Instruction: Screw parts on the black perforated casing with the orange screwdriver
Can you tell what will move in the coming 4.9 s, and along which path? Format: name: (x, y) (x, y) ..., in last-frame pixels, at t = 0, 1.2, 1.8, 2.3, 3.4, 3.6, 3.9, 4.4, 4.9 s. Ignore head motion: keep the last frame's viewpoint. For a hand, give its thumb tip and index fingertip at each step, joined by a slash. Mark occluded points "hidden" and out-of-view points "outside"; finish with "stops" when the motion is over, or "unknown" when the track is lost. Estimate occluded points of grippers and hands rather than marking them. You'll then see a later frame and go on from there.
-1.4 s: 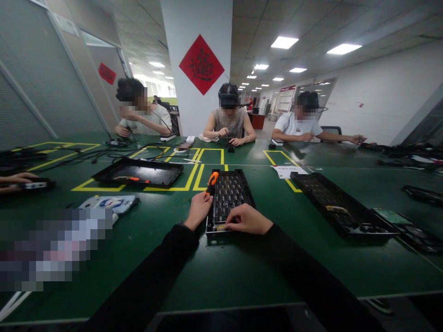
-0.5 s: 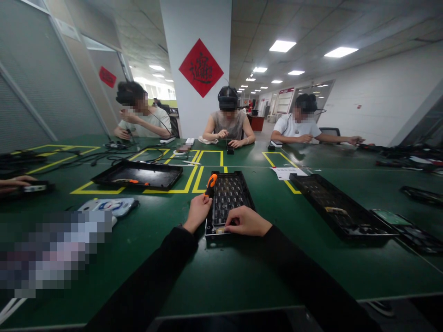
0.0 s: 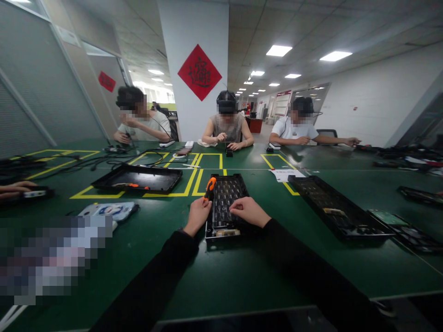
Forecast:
orange and black screwdriver: (209, 190) (209, 190) (210, 190) (213, 192) (233, 195) (231, 196) stops
left hand: (210, 203)/(203, 209) (209, 203)/(203, 208) (209, 203)/(204, 208) (213, 203)/(211, 208) (222, 218)/(221, 220) (223, 220)/(222, 222) (223, 222)/(219, 224) (222, 220)/(222, 223) (223, 224)/(219, 225)
right hand: (231, 210)/(231, 211) (218, 230)/(215, 230) (217, 231)/(215, 231) (211, 206)/(213, 198) (227, 201)/(224, 200) (228, 201)/(222, 200) (225, 203)/(225, 202) (230, 200)/(225, 201) (227, 202)/(222, 201)

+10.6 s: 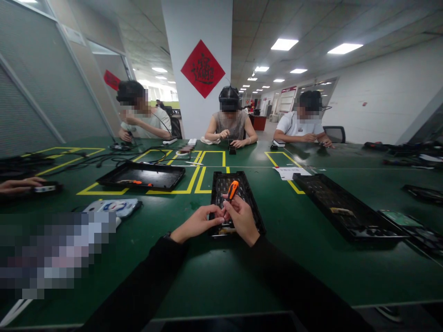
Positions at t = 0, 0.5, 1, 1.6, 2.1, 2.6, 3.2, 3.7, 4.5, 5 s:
left hand: (225, 219)/(222, 221) (216, 210)/(219, 226) (217, 209)/(220, 227) (224, 221)/(222, 221) (225, 220)/(220, 221) (225, 220)/(220, 221) (225, 222)/(221, 222) (213, 205)/(212, 206) (214, 189)/(214, 199) (216, 191)/(216, 200)

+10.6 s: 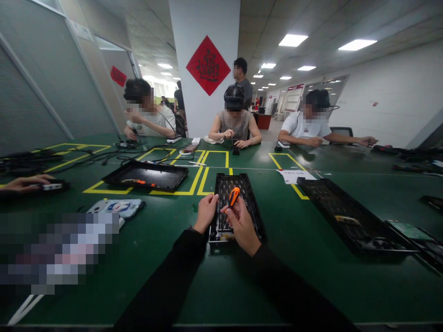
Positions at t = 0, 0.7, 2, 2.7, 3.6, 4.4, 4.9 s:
right hand: (229, 210)/(230, 197) (229, 210)/(229, 198) (223, 217)/(224, 206) (224, 214)/(224, 203) stops

